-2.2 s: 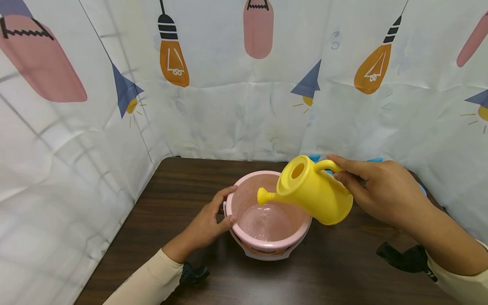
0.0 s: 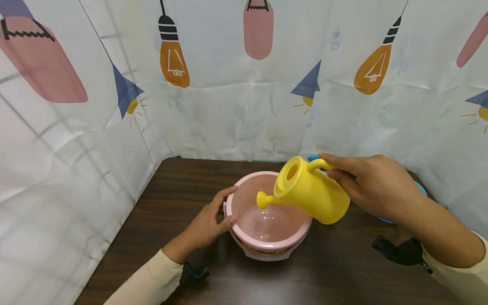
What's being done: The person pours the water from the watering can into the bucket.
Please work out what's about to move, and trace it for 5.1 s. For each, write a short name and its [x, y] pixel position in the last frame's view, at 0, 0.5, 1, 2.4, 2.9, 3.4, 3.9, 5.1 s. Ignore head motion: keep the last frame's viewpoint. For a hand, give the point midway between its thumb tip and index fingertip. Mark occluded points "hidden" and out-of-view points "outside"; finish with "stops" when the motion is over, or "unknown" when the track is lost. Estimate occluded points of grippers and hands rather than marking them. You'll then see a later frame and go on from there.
yellow watering can: [311, 191] [310, 191] [307, 192] [300, 196] [297, 197] [296, 198] [298, 197] [328, 196]
right hand: [321, 168] [316, 166] [308, 166] [289, 173] [283, 174] [282, 173] [285, 173] [352, 179]

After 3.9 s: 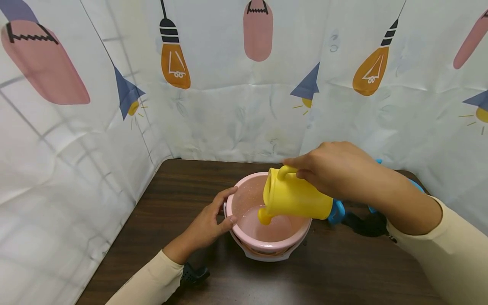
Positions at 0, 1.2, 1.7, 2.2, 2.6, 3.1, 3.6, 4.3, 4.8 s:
yellow watering can: [297, 197] [327, 196] [333, 200] [338, 201] [343, 197] [353, 185] [369, 175] [382, 171] [382, 172]
right hand: [285, 173] [350, 178] [367, 194] [373, 201] [374, 201] [383, 198] [400, 190] [411, 187] [405, 190]

